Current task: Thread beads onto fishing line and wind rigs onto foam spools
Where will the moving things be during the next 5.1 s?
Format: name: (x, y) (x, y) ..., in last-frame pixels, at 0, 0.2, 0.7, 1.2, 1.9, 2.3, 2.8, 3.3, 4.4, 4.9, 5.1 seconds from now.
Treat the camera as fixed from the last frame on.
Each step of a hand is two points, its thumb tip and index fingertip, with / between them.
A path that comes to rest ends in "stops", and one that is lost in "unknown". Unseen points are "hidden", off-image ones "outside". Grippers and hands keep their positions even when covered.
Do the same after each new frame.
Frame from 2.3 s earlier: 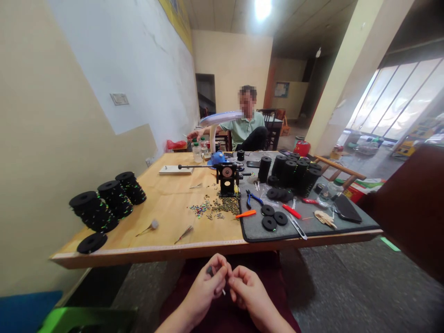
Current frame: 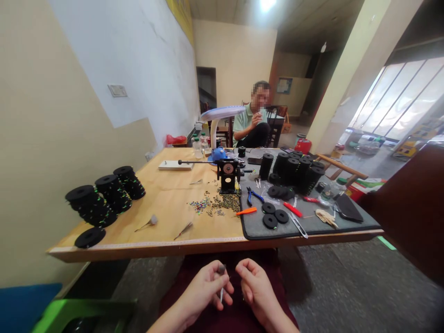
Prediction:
dark bead threader bundle: (221, 279) (221, 280) (221, 282) (224, 283) (221, 277) (221, 273) (223, 276) (225, 277) (215, 264) (211, 271) (215, 273)
left hand: (233, 272)/(226, 276) (232, 273)/(225, 277) (233, 277)/(219, 283) (236, 280)/(222, 284) (230, 271)/(225, 276) (230, 271)/(225, 276) (229, 275)/(227, 282) (232, 279)/(229, 286) (223, 264)/(225, 268) (221, 266)/(224, 267) (227, 265)/(229, 270)
right hand: (238, 264)/(239, 271) (237, 265)/(239, 271) (232, 267)/(236, 276) (227, 269)/(232, 278) (231, 270)/(234, 281) (228, 271)/(232, 283) (230, 268)/(233, 276) (236, 264)/(238, 275) (230, 280)/(235, 285) (236, 268)/(240, 276) (234, 269)/(238, 278)

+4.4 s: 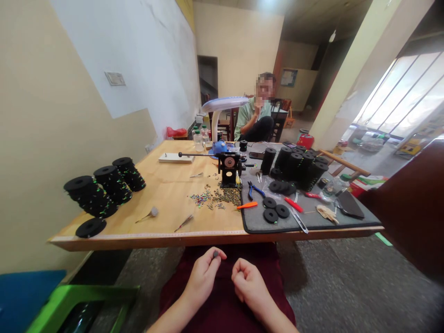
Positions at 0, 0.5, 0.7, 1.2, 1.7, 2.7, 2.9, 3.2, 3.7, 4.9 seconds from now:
dark bead threader bundle: (216, 256) (212, 263) (216, 265) (216, 261) (221, 266) (223, 268) (220, 267) (219, 265) (218, 262) (225, 267)
left hand: (224, 257)/(226, 261) (221, 258)/(225, 260) (228, 258)/(230, 263) (230, 260)/(226, 269) (226, 263)/(229, 258) (233, 264)/(229, 270) (231, 262)/(226, 268) (230, 259)/(225, 267) (230, 261)/(226, 268) (234, 269)/(232, 276)
right hand: (230, 272)/(235, 277) (236, 261)/(240, 269) (235, 262)/(238, 270) (228, 265)/(230, 271) (234, 259)/(237, 268) (231, 258)/(235, 266) (233, 258)/(237, 267) (231, 264)/(238, 274) (230, 263)/(236, 274) (238, 255)/(238, 265)

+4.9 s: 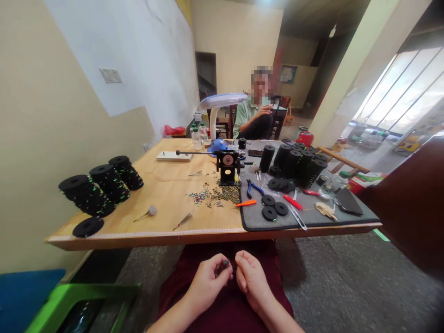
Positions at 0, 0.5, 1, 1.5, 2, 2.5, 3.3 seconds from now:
dark bead threader bundle: (224, 265) (221, 265) (217, 262) (214, 260) (207, 265) (212, 262) (188, 233)
left hand: (233, 267)/(231, 273) (229, 265)/(228, 271) (226, 259)/(227, 263) (221, 248)/(224, 249) (218, 258)/(220, 257) (228, 256)/(226, 263) (203, 233)/(200, 241)
right hand: (236, 253)/(237, 263) (235, 254)/(235, 264) (225, 267)/(229, 273) (230, 275)/(233, 277) (234, 263)/(237, 270) (232, 265)/(233, 272) (232, 249)/(236, 257)

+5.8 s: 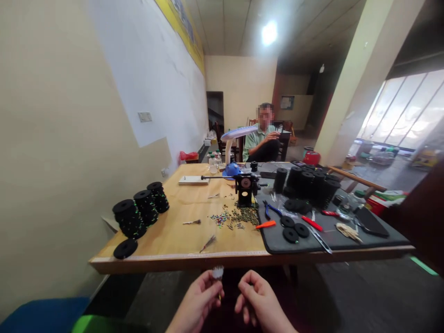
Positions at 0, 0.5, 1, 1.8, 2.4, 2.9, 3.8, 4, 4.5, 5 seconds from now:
light gray bead threader bundle: (218, 274) (237, 286) (237, 286) (227, 284) (227, 284) (228, 285) (229, 286) (231, 288) (235, 291) (235, 291)
left hand: (222, 280)/(221, 274) (242, 295)/(241, 293) (245, 296)/(246, 291) (238, 285)/(236, 289) (238, 286)/(236, 290) (240, 288)/(237, 292) (240, 287)/(237, 294) (244, 291)/(238, 299) (249, 294)/(242, 300) (247, 296)/(242, 304)
right hand: (240, 278)/(244, 288) (243, 279)/(245, 288) (244, 278)/(247, 289) (243, 285)/(247, 299) (241, 286)/(245, 298) (242, 285)/(247, 297) (242, 283)/(246, 297) (242, 282)/(243, 294) (242, 282)/(244, 293) (249, 275)/(249, 288)

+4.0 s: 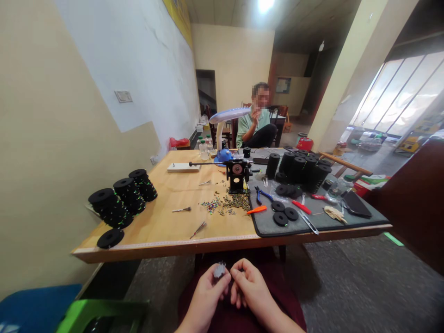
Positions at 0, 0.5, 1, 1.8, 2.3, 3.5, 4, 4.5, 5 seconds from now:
light gray bead threader bundle: (219, 272) (223, 275) (223, 275) (211, 276) (210, 261) (175, 221) stops
left hand: (232, 273)/(228, 280) (237, 276)/(231, 281) (236, 277)/(231, 284) (231, 282)/(225, 289) (223, 264)/(218, 267) (177, 224)/(179, 218) (248, 255)/(247, 258) (246, 254)/(243, 260) (247, 261)/(241, 270)
right hand: (231, 265)/(233, 274) (231, 265)/(234, 274) (238, 258)/(239, 270) (234, 285)/(234, 292) (243, 272)/(243, 280) (245, 253)/(246, 259) (249, 258)/(248, 264) (307, 226)/(305, 224) (316, 225)/(313, 225)

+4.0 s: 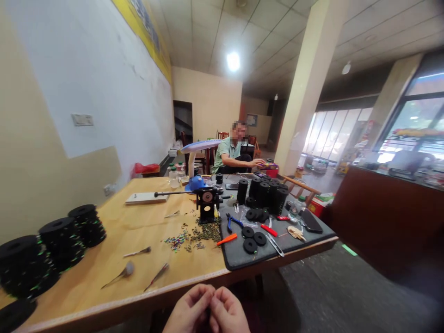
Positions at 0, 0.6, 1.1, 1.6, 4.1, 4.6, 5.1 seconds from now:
silver thread snips: (275, 244) (272, 243) (277, 242) (223, 302) (274, 242) stops
left hand: (213, 293)/(213, 298) (211, 292)/(207, 302) (211, 301)/(206, 316) (213, 318)/(210, 329) (217, 315)/(209, 327) (216, 313)/(209, 324) (204, 306)/(199, 318)
right hand: (213, 297)/(214, 306) (273, 249)/(271, 246) (280, 247)/(278, 247) (226, 304)/(229, 318) unknown

